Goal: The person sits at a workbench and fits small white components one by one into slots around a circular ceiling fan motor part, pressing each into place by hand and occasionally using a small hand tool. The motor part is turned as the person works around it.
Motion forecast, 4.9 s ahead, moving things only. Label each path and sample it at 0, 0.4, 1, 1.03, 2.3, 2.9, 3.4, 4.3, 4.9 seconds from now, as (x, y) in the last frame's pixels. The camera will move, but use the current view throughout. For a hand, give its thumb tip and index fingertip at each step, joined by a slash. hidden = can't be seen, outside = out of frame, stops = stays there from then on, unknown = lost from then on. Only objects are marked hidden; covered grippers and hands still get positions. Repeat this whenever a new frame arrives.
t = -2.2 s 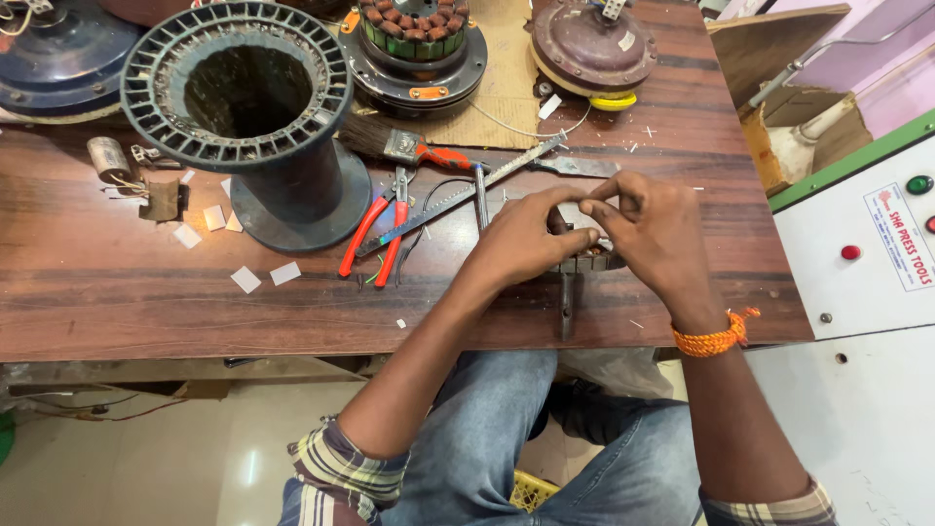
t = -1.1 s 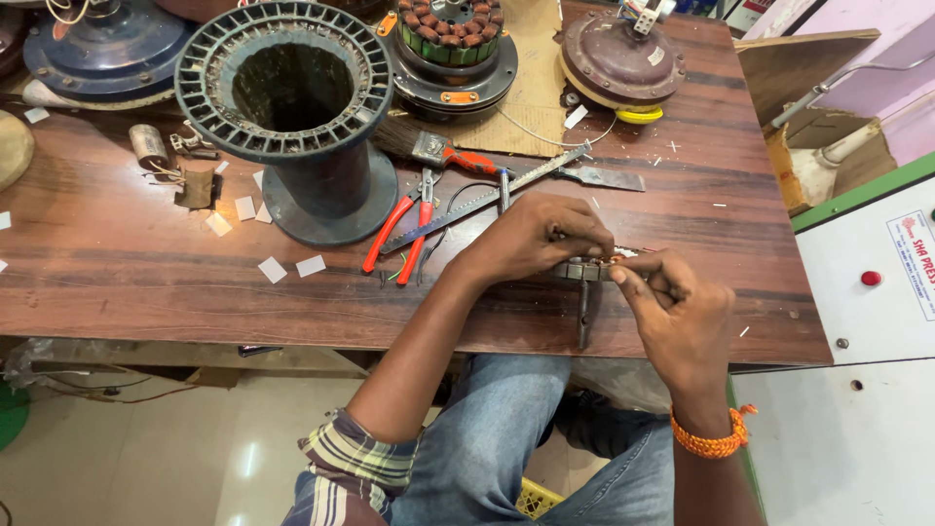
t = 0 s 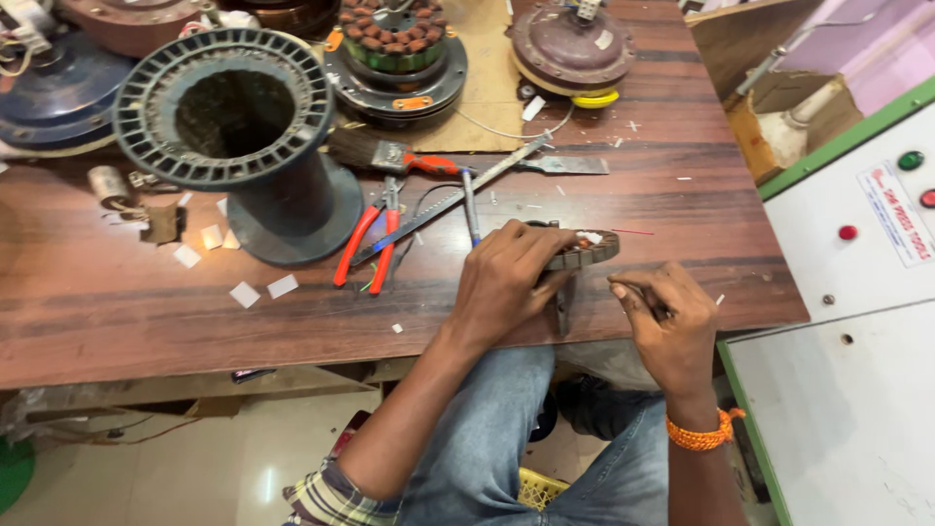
left hand: (567, 274)/(571, 233) (559, 278)/(569, 238) (580, 241)/(561, 204) (579, 241)/(565, 209) (563, 278)/(567, 234) (583, 257)/(560, 229) (552, 244)/(565, 233) (563, 276)/(567, 239) (578, 267)/(554, 216)
right hand: (615, 285)/(618, 274) (598, 256)/(600, 248) (573, 215)/(596, 205) (575, 213)/(598, 205) (640, 279)/(647, 275) (574, 202)/(589, 195) (572, 269)/(578, 250) (623, 287)/(629, 285) (573, 217)/(580, 208)

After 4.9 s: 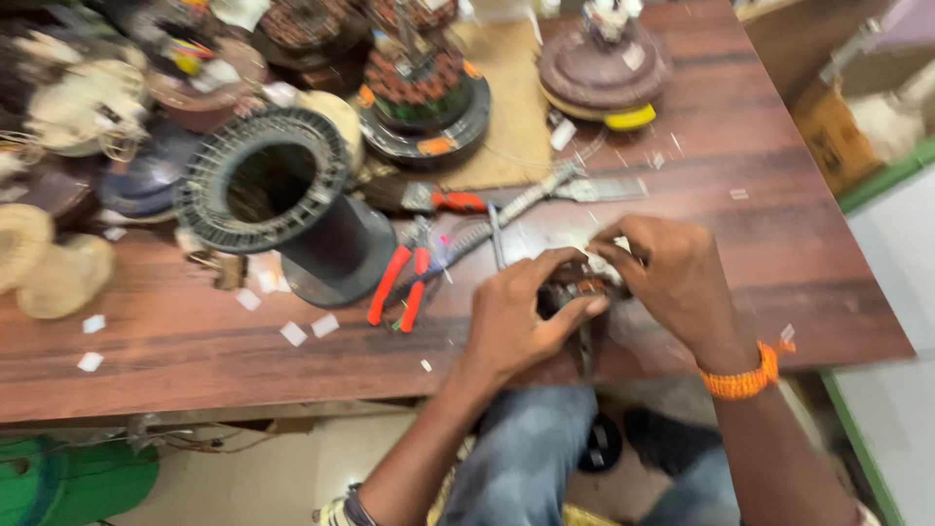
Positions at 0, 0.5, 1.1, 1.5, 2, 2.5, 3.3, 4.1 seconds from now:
left hand: (602, 303)/(575, 251) (556, 280)/(565, 272) (558, 284)/(572, 273) (561, 282)/(573, 271) (587, 313)/(586, 274) (588, 311)/(592, 272) (572, 283)/(584, 271) (583, 289)/(589, 268)
right hand: (597, 250)/(604, 240) (616, 297)/(620, 280) (588, 339)/(590, 324) (598, 360)/(582, 349) (659, 327)/(656, 315) (625, 245)/(631, 240) (594, 304)/(595, 287) (601, 328)/(603, 322)

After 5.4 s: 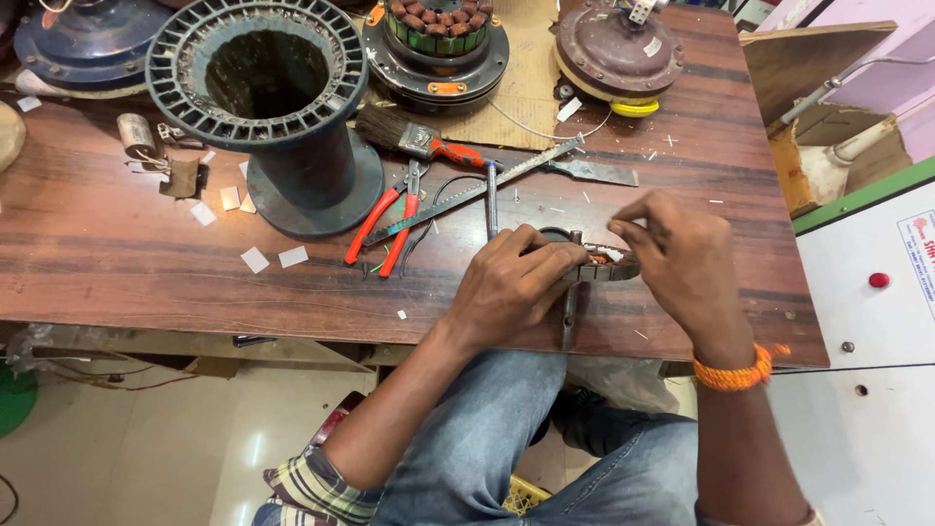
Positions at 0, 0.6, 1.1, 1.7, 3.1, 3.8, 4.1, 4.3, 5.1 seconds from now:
left hand: (573, 282)/(586, 250) (583, 249)/(591, 244) (572, 254)/(585, 237) (585, 288)/(596, 247) (569, 254)/(591, 241) (584, 289)/(594, 247) (575, 287)/(595, 247) (577, 287)/(596, 247) (568, 256)/(583, 245)
right hand: (611, 221)/(625, 218) (592, 242)/(603, 236) (591, 291)/(596, 278) (634, 315)/(641, 305) (593, 285)/(603, 269) (650, 314)/(655, 308) (649, 284)/(657, 280) (636, 245)/(645, 238) (589, 268)/(596, 260)

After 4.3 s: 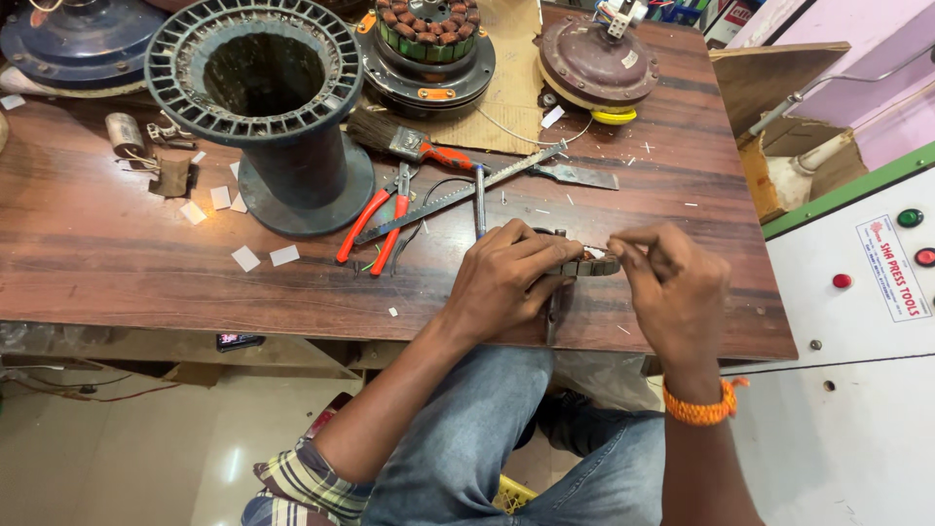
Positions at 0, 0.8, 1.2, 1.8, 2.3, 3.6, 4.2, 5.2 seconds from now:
left hand: (563, 283)/(580, 244) (553, 255)/(568, 244) (557, 254)/(569, 240) (563, 297)/(573, 237) (559, 288)/(566, 246) (559, 255)/(571, 239) (559, 254)/(571, 238) (560, 283)/(578, 247)
right hand: (618, 242)/(626, 236) (574, 265)/(580, 258) (573, 291)/(580, 284) (583, 314)/(588, 318) (622, 277)/(629, 274) (575, 285)/(585, 278) (570, 299)/(570, 298) (600, 288)/(607, 283)

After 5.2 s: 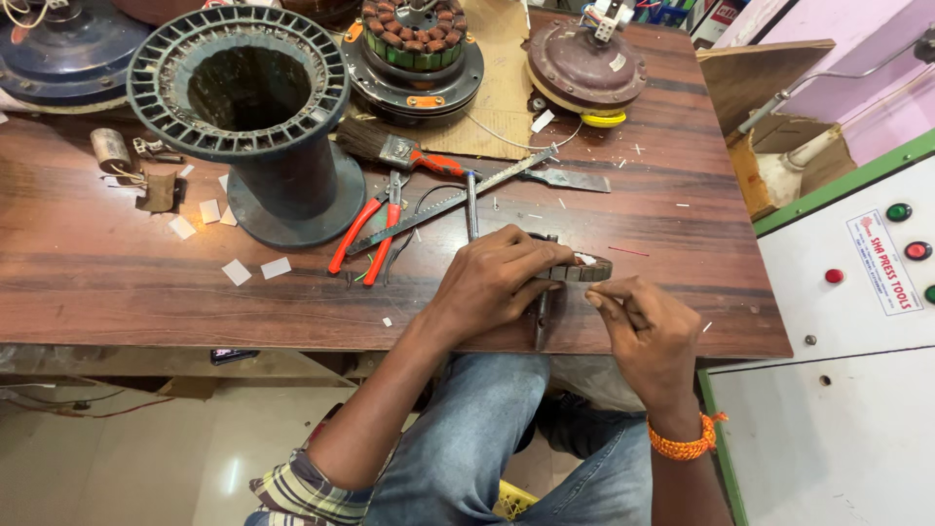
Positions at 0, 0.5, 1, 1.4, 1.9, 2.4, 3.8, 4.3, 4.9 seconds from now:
left hand: (554, 288)/(571, 252) (554, 292)/(572, 248) (583, 249)/(575, 218) (546, 258)/(561, 250) (547, 257)/(563, 247) (545, 257)/(560, 248) (554, 291)/(571, 256) (570, 298)/(572, 237) (553, 258)/(564, 251)
right hand: (595, 293)/(601, 287) (604, 253)/(612, 250) (584, 232)/(598, 226) (579, 278)/(581, 264) (566, 290)/(572, 282) (545, 319)/(544, 312) (604, 277)/(606, 267) (588, 227)/(595, 220) (573, 277)/(574, 272)

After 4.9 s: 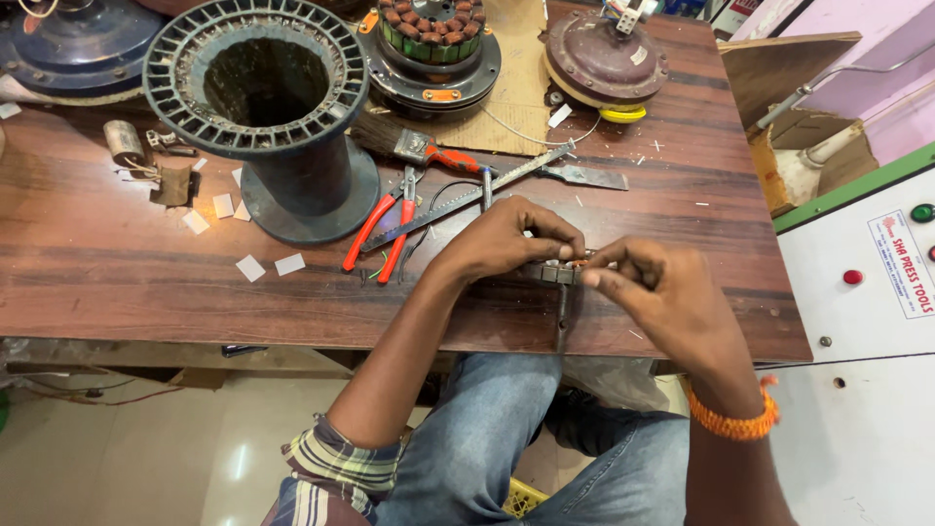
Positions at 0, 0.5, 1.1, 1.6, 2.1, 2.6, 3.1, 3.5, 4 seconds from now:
left hand: (570, 257)/(581, 251) (571, 254)/(579, 242) (571, 290)/(586, 253) (591, 301)/(586, 258) (584, 253)/(590, 249) (564, 257)/(583, 249) (583, 295)/(592, 250) (576, 293)/(588, 254) (575, 294)/(587, 256)
right hand: (591, 278)/(592, 273) (571, 323)/(573, 318) (623, 284)/(633, 283) (606, 221)/(619, 217) (599, 246)/(601, 245) (579, 317)/(577, 306) (637, 318)/(639, 310) (628, 266)/(632, 262) (635, 276)/(641, 268)

